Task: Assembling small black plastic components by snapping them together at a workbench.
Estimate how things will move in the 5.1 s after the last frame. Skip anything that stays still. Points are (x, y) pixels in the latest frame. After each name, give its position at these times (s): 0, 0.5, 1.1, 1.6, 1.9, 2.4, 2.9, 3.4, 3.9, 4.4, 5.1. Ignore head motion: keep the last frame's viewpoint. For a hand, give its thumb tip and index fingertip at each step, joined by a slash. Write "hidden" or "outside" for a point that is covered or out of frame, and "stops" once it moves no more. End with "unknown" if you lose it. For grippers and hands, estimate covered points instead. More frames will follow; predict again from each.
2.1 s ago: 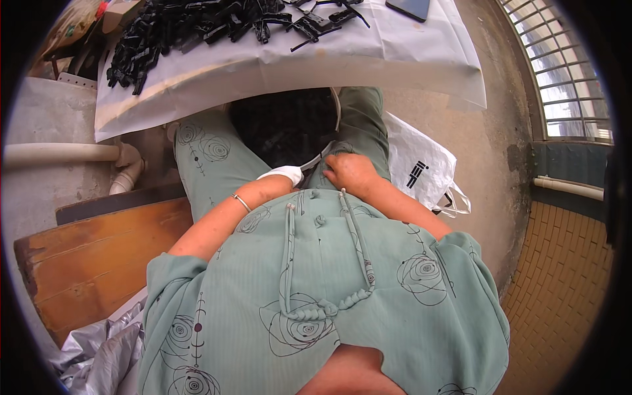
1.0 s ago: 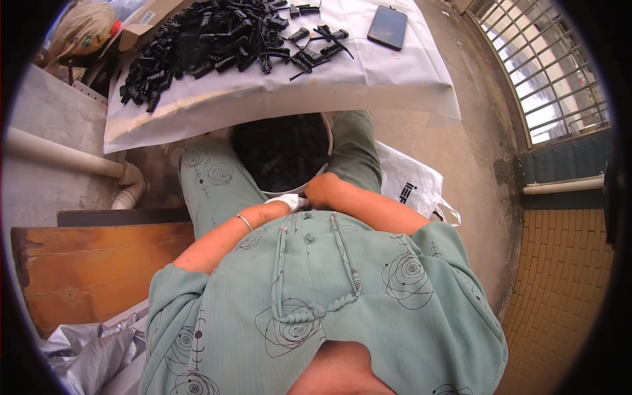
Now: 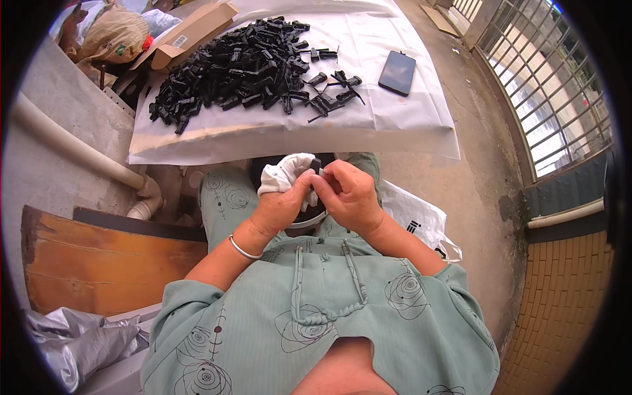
small black plastic component: (316, 166) (313, 165) (309, 173) (301, 158) (305, 163) (313, 152) hidden hidden hidden hidden hidden
small black plastic component: hidden hidden hidden hidden hidden hidden hidden (318, 175) (320, 162) (311, 161) (308, 164)
left hand: (312, 172)/(314, 164) (315, 174)/(314, 158) (310, 180)/(310, 164) (304, 165)/(308, 147) (309, 175)/(319, 161) (309, 154)/(314, 132) (299, 172)/(304, 170) (312, 167)/(318, 166) (315, 175)/(319, 157) (309, 168)/(311, 150) (309, 170)/(318, 154)
right hand: (311, 183)/(324, 181) (321, 169)/(329, 176) (311, 169)/(318, 181) (321, 171)/(322, 165) (317, 168)/(324, 168) (320, 162)/(324, 171) (336, 206)/(334, 194) (326, 183)/(312, 161) (320, 160)/(326, 164) (312, 163)/(316, 176) (314, 168)/(319, 159)

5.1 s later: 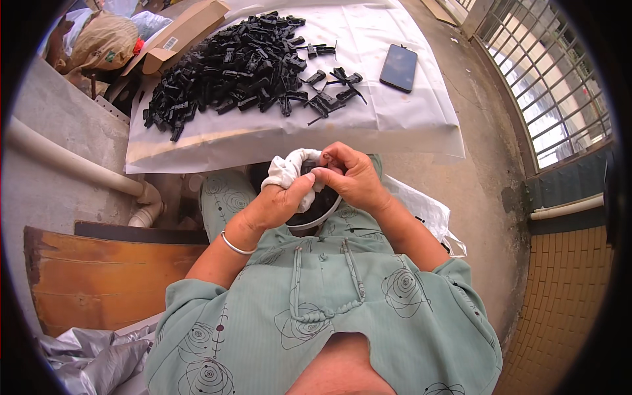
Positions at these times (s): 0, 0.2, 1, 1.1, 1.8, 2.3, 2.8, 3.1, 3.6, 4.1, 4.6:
small black plastic component: (318, 108) (318, 108) (318, 108) (318, 108) (318, 138) (308, 141) (294, 131) (306, 144) (311, 146) hidden hidden
small black plastic component: (346, 95) (346, 95) (346, 95) (346, 95) (346, 95) (346, 95) (346, 95) (346, 95) (346, 95) (351, 101) (350, 171)
left hand: (310, 175)/(318, 157) (310, 175)/(318, 161) (266, 91)/(260, 53) (257, 89)/(253, 59) (315, 144)/(319, 132) (307, 143)/(308, 129) (298, 137)/(298, 120) (308, 151)/(315, 136) (311, 154)/(316, 141) (251, 94)/(242, 62) (328, 178)/(340, 168)
right hand: (315, 172)/(320, 163) (316, 169)/(321, 171) (341, 114)/(345, 104) (342, 116)/(346, 105) (318, 130)/(323, 138) (311, 140)/(311, 153) (320, 153)/(321, 148) (316, 148)/(320, 148) (311, 151)/(314, 160) (366, 109)/(374, 107) (345, 152)/(348, 154)

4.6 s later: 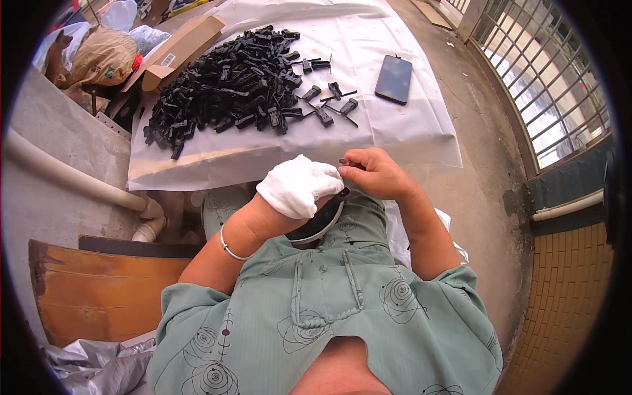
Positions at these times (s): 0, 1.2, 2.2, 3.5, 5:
small black plastic component: (343, 193) (324, 173) (291, 160) hidden hidden
small black plastic component: (324, 117) (324, 117) (324, 117) (324, 117) (323, 148)
left hand: (325, 195)/(337, 184) (316, 177)/(318, 160) (294, 159)/(295, 144) (267, 105)/(262, 70) (315, 161)/(318, 148)
right hand: (342, 168)/(345, 170) (322, 160)/(326, 168) (323, 176)/(321, 168) (320, 123)/(328, 125) (310, 149)/(319, 149)

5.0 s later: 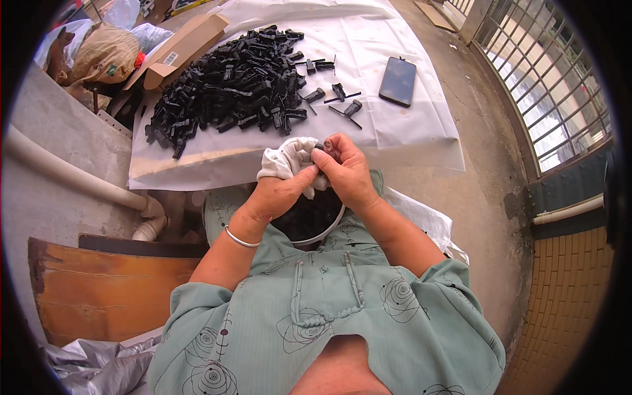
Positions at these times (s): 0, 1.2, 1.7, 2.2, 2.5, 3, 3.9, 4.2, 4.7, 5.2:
small black plastic component: (324, 150) (292, 153) (294, 158) hidden hidden hidden hidden hidden hidden hidden
small black plastic component: (296, 114) (296, 114) (296, 114) (296, 114) (293, 116) (292, 136) (294, 143) (286, 138) (300, 152) hidden
left hand: (317, 163)/(319, 150) (291, 152)/(294, 135) (300, 168)/(307, 154) (283, 130)/(280, 98) (265, 125)/(263, 99) (294, 140)/(295, 128) (302, 149)/(296, 129) (291, 144)/(293, 124) (302, 160)/(307, 147) (268, 93)/(246, 63)
right hand: (311, 151)/(320, 151) (314, 166)/(314, 160) (307, 163)/(313, 172) (300, 144)/(305, 148) (303, 126)/(306, 110) (305, 164)/(304, 143) (308, 148)/(307, 156) (310, 159)/(311, 156) (306, 156)/(310, 167) (348, 128)/(355, 127)

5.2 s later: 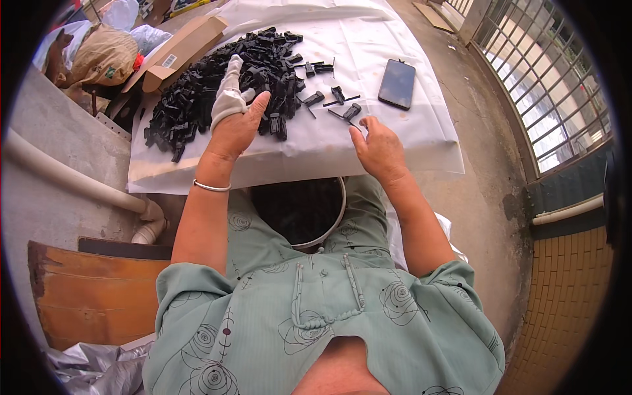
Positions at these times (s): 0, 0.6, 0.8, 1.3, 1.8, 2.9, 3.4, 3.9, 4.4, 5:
small black plastic component: (352, 113) (303, 146) (310, 147) (314, 152) (310, 158) (302, 163) (307, 163) hidden hidden hidden
small black plastic component: (338, 95) (338, 95) (338, 95) (338, 95) (338, 95) (338, 95) (338, 95) (340, 96) (310, 141) (312, 158)
left hand: (269, 97)/(247, 66) (298, 138)/(304, 135) (306, 146)/(310, 135) (310, 160)/(311, 143) (310, 166)/(311, 145) (306, 175)/(312, 161) (308, 169)/(312, 148) (281, 150)/(281, 133) (312, 149)/(307, 133) (316, 171)/(321, 150)
right hand: (349, 131)/(356, 130) (316, 170)/(323, 161) (311, 159)/(324, 154) (313, 162)/(322, 164) (315, 154)/(319, 167) (317, 169)/(322, 171) (311, 163)/(318, 170) (359, 107)/(363, 101) (328, 161)/(328, 162) (323, 159)/(331, 165)

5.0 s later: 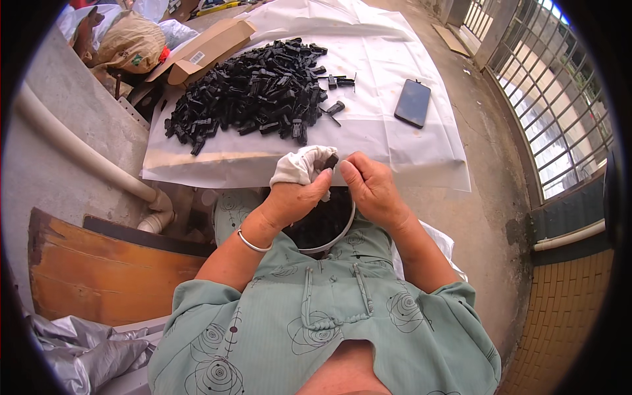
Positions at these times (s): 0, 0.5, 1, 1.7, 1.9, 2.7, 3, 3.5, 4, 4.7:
small black plastic component: (331, 162) (327, 166) (310, 159) (317, 169) (321, 171) hidden hidden hidden hidden hidden
small black plastic component: (335, 109) (335, 109) (335, 109) (335, 109) (335, 109) (336, 120) (320, 141) (332, 163) (325, 161) (307, 148)
left hand: (332, 176)/(338, 157) (330, 171)/(333, 154) (314, 165)/(317, 147) (322, 181)/(329, 164) (321, 182)/(329, 165) (298, 155)/(305, 150) (304, 141)/(314, 139) (326, 167)/(331, 150) (326, 168)/(326, 151) (313, 154)/(313, 134)
right hand: (340, 164)/(347, 172) (334, 165)/(333, 178) (332, 187)/(331, 178) (330, 177)/(334, 184) (326, 179)/(331, 187) (336, 134)/(342, 134) (334, 165)/(337, 161) (329, 154)/(339, 161) (329, 163)/(332, 173) (336, 170)/(333, 164)

